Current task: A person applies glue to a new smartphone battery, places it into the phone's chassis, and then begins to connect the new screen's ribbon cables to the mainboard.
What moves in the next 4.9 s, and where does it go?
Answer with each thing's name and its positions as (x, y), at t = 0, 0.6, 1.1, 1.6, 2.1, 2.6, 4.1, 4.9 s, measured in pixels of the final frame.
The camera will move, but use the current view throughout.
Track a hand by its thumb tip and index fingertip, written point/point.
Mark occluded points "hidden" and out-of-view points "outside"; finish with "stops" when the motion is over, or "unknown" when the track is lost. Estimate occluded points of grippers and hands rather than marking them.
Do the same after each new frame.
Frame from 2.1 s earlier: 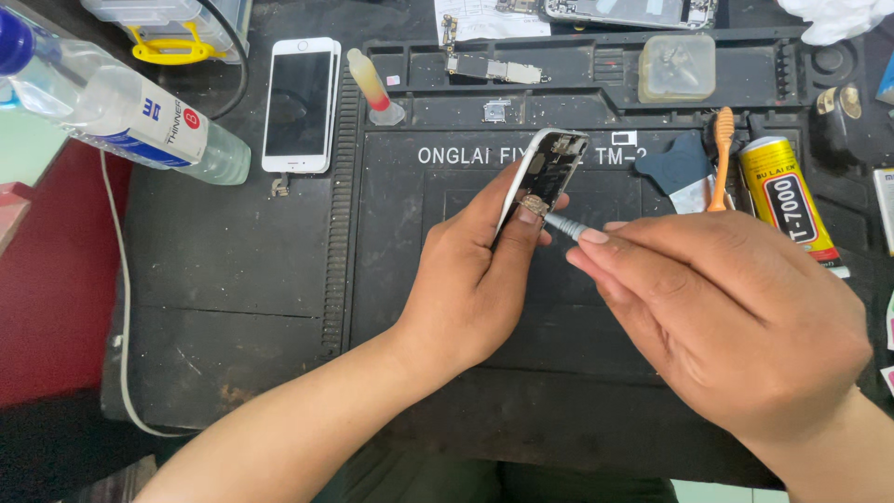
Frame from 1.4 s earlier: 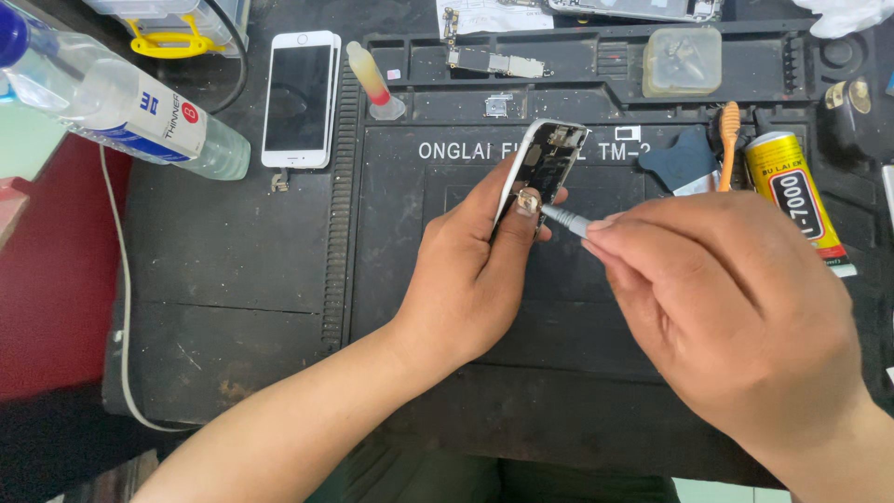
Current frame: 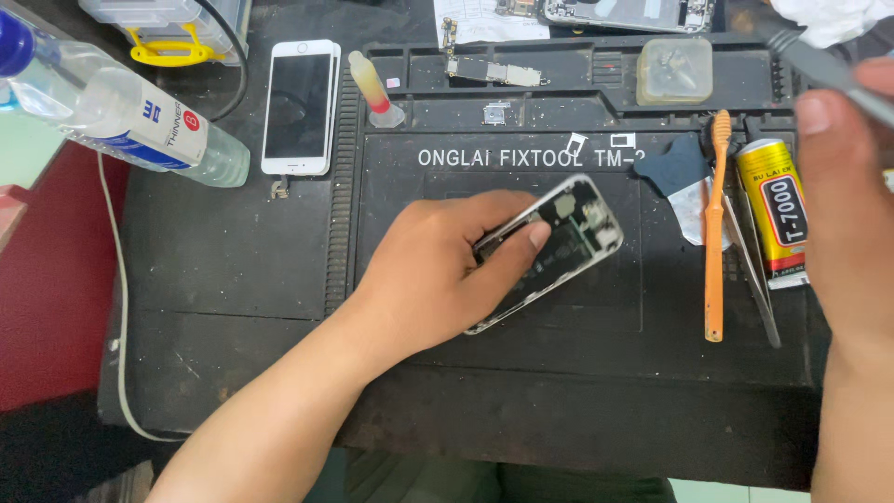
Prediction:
open phone chassis with black battery: (545, 254) (541, 267) stops
gray precision screwdriver: (831, 70) (828, 57) (841, 42) (839, 46) (858, 117) (803, 197) (764, 187) (669, 172)
left hand: (532, 224)/(553, 223) (564, 235)/(551, 177) (531, 142)/(555, 109) (538, 133)/(545, 108) (577, 195)/(591, 192) (581, 233)/(608, 262) (552, 200)/(601, 251) (525, 343)/(530, 260)
right hand: (793, 106)/(836, 78) (753, 100)/(859, 8) (758, 106)/outside (756, 106)/outside (709, 179)/(821, 117) (673, 234)/outside (657, 216)/(794, 171) (620, 219)/(729, 114)

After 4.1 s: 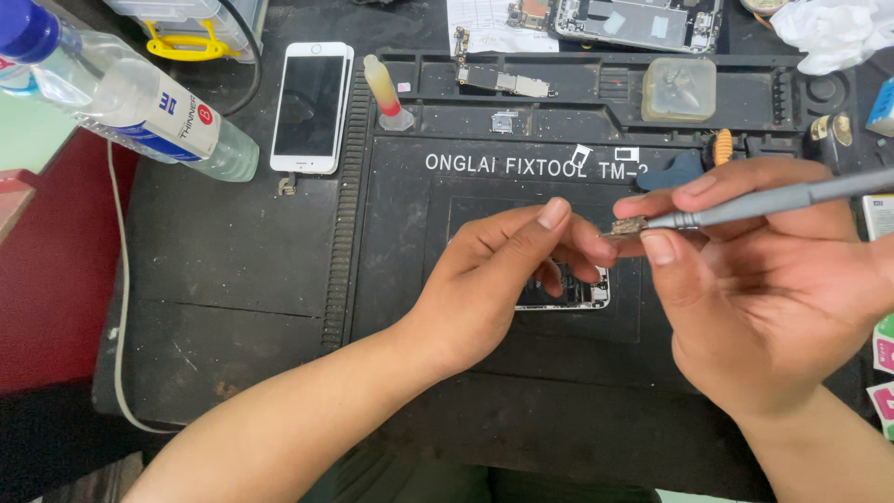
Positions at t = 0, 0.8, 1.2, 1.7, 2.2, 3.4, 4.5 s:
gray precision screwdriver: (761, 204) (670, 187) (631, 215) (615, 227) (601, 240) hidden hidden
left hand: (555, 208)/(600, 260) (521, 348)/(530, 266) (522, 333)/(541, 252) (515, 321)/(542, 248) (512, 327)/(533, 245) (495, 330)/(480, 284) (425, 178)/(397, 159)
right hand: (657, 228)/(790, 190) (620, 230)/(730, 133) (595, 253)/(667, 193) (587, 256)/(646, 206) (595, 259)/(618, 220) (603, 246)/(653, 259) unknown

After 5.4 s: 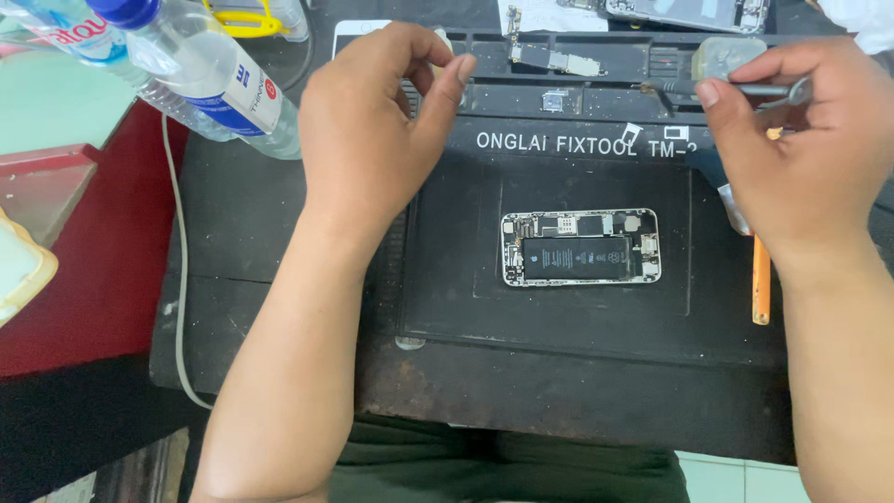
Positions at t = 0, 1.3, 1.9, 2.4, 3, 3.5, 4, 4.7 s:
gray precision screwdriver: (740, 89) (709, 20) (747, 57) (836, 89) (843, 89) (850, 92) (818, 85) (700, 135)
white phone screen assembly with ribbon cables: (356, 34) (356, 34) (356, 34) (356, 34) (356, 34) (356, 34) (356, 34) (378, 67)
left hand: (464, 65)/(447, 72) (604, 98)/(592, 106) (542, 96)/(537, 84) (524, 96)/(522, 98) (532, 68)/(518, 93) (496, 92)/(519, 100) (537, 141)/(495, 168) (394, 114)/(332, 40)
right hand: (709, 76)/(741, 77) outside (793, 16)/(792, 5) (856, 59)/(853, 54) (863, 58)/(861, 58) (867, 63)/(869, 59) (860, 97)/(804, 87) (740, 173)/(707, 153)

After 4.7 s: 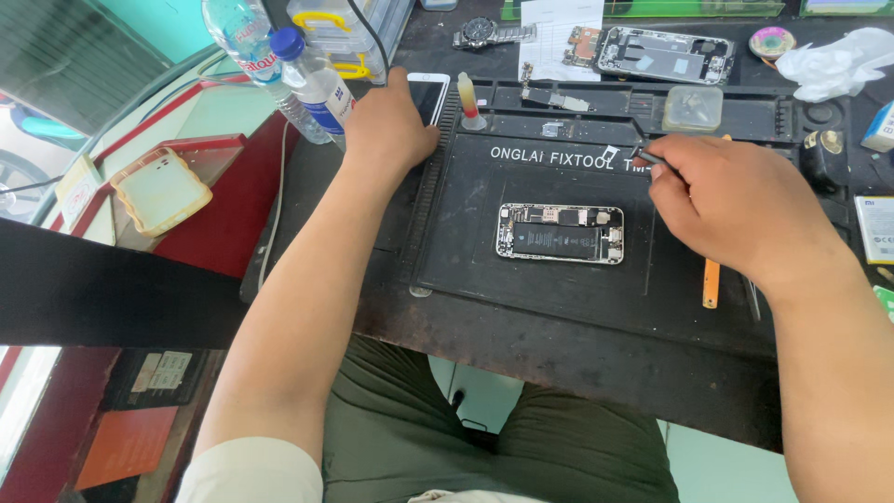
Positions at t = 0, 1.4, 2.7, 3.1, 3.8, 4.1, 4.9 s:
open phone chassis with black battery: (560, 233) (560, 228) (561, 176) (562, 172) (532, 176) (520, 200) (563, 169)
gray precision screwdriver: (641, 145) hidden hidden hidden hidden (644, 187) (644, 187)
white phone screen assembly with ribbon cables: (426, 101) (493, 114) (531, 113) (534, 115) (534, 122) (544, 102) (611, 145)
left hand: (431, 130)/(397, 81) (430, 89)/(505, 103) (471, 89)/(518, 95) (467, 80)/(512, 99) (453, 82)/(511, 110) (467, 92)/(517, 93) (487, 82)/(506, 92)
right hand: (667, 171)/(654, 162) (615, 273)/(613, 209) (556, 240)/(609, 165) (580, 239)/(615, 162) (596, 242)/(604, 171) (580, 271)/(593, 223) (623, 185)/(629, 161)

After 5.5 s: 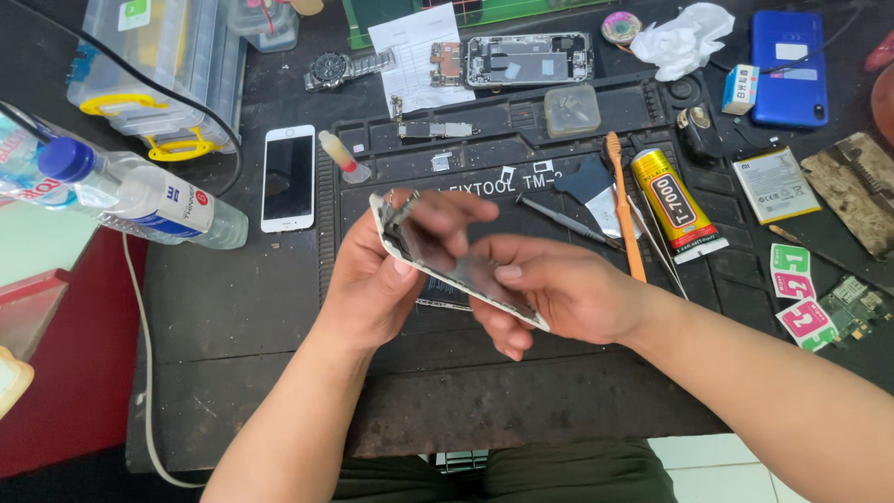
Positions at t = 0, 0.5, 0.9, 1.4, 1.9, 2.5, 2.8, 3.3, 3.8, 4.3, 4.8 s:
white phone screen assembly with ribbon cables: (458, 265) (463, 262) (441, 247) (458, 262) (457, 262) (456, 265) (455, 264) (457, 260) (454, 264) (456, 264) (437, 235)
orange toothbrush: (623, 210) (623, 210) (646, 212) (577, 174) (579, 154) (549, 183) (535, 193) (568, 159) (570, 175) (560, 175) (561, 202)
left hand: (407, 255)/(449, 226) (451, 232)/(478, 203) (441, 233)/(455, 174) (462, 242)/(488, 183) (462, 233)/(488, 183) (464, 234)/(497, 205) (462, 235)/(500, 206) (459, 238)/(486, 184) (455, 240)/(487, 193) (458, 242)/(489, 196) (362, 182)/(392, 111)
right hand: (502, 267)/(472, 281) (594, 189)/(637, 213) (644, 168)/(649, 193) (598, 174)/(582, 157) (594, 157)/(596, 159) (561, 180)/(569, 178) (554, 187)/(565, 187) (583, 163)/(580, 158) (580, 179)/(580, 168) (565, 175)/(566, 171) (570, 199)/(579, 186)

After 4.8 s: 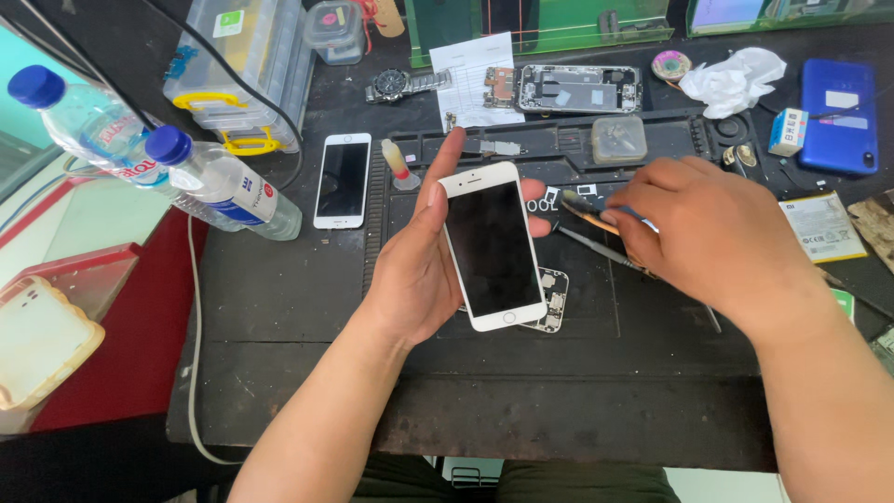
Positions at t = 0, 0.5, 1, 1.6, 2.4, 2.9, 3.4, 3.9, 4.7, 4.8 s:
white phone screen assembly with ribbon cables: (493, 246) (522, 208) (519, 212) (523, 219) (530, 196) (585, 218) (552, 254) (349, 189) (386, 214) (373, 244)
orange toothbrush: (612, 226) (576, 210) hidden hidden hidden (563, 210) stops
left hand: (438, 190)/(460, 130) (503, 232)/(448, 142) (479, 245)/(474, 131) (471, 241)/(465, 131) (471, 210)/(443, 133) (537, 281)/(497, 164) (538, 294)/(529, 201) (375, 271)/(387, 137) (409, 278)/(408, 181) (398, 296)/(390, 205)
right hand: (616, 225)/(625, 214) (561, 242)/(567, 238) (547, 280)/(558, 273) (543, 304)/(611, 264) (589, 215)/(608, 217) (625, 192)/(640, 172) (627, 222)/(611, 206) (535, 329)/(521, 241) (534, 302)/(529, 260) (528, 303)/(522, 274)

